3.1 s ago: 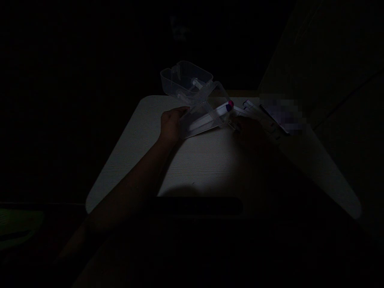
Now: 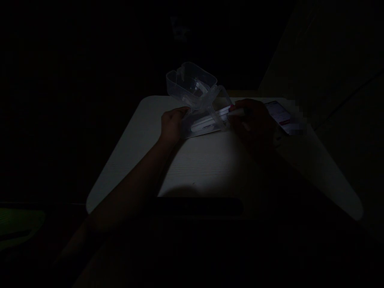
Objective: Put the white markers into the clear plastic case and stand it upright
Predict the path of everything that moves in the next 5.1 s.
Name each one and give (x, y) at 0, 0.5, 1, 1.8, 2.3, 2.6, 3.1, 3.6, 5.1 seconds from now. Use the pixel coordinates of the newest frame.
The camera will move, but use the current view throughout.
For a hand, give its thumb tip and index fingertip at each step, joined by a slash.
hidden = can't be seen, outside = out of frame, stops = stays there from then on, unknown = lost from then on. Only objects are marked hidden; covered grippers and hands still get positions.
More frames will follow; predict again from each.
white marker with dark green ends: (218, 119) (216, 120) (208, 124) stops
white marker with yellow ends: hidden hidden hidden hidden hidden hidden hidden (248, 125) (242, 117)
right hand: (231, 117)/(230, 105) (232, 118)/(232, 105) (234, 115)/(231, 109) (232, 129)/(227, 124) (234, 131)/(228, 126) (238, 132)/(229, 125) (236, 130)/(230, 120) (238, 122)/(236, 113) (297, 85)/(298, 70)

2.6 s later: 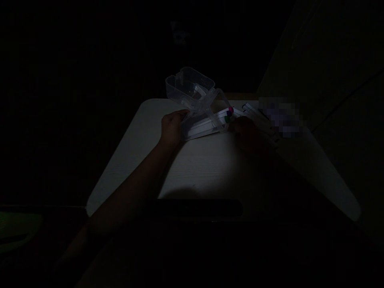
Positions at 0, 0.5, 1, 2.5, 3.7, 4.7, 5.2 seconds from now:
white marker with yellow ends: hidden hidden (247, 127) (241, 120) (208, 130) (204, 133) (204, 133)
right hand: (237, 134)/(228, 127) (235, 132)/(229, 122) (237, 125)/(235, 116) (292, 91)/(294, 76) (230, 119)/(225, 119) (246, 120)/(243, 114) (249, 125)/(250, 117)

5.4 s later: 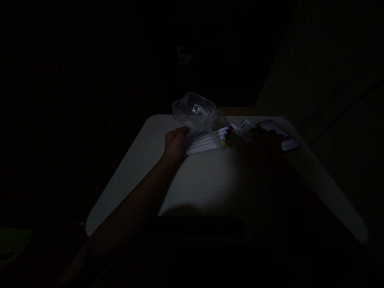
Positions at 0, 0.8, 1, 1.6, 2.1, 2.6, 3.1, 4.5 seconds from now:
white marker with light blue ends: hidden (254, 113) (256, 110) (269, 117) (260, 122) (236, 132) (221, 138) (207, 144)
right hand: (249, 141)/(249, 132) (256, 129)/(257, 119) (260, 127)/(260, 117) (279, 113)/(295, 109) (281, 112)/(290, 106) (247, 125)/(259, 115) (237, 131)/(238, 119) (250, 134)/(246, 130)

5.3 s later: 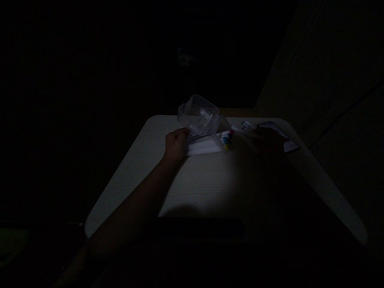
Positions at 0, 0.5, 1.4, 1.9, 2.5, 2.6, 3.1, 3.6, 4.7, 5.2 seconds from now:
white marker with dark ends: (252, 138) (265, 101) (240, 131) (215, 140) (210, 140) (208, 140) stops
right hand: (255, 137)/(252, 132) (279, 115)/(280, 116) (255, 124)/(263, 114) (236, 134)/(228, 125) (238, 133)/(227, 124) (236, 133)/(226, 127) (243, 131)/(233, 129) (250, 142)/(248, 135) (252, 130)/(251, 119) unknown

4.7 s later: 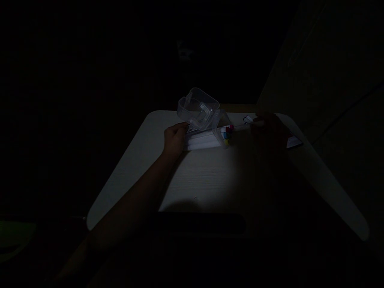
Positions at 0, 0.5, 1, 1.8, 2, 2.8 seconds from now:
white marker with red ends: (247, 126) (254, 122) (263, 118) (231, 128) (224, 129) (210, 130)

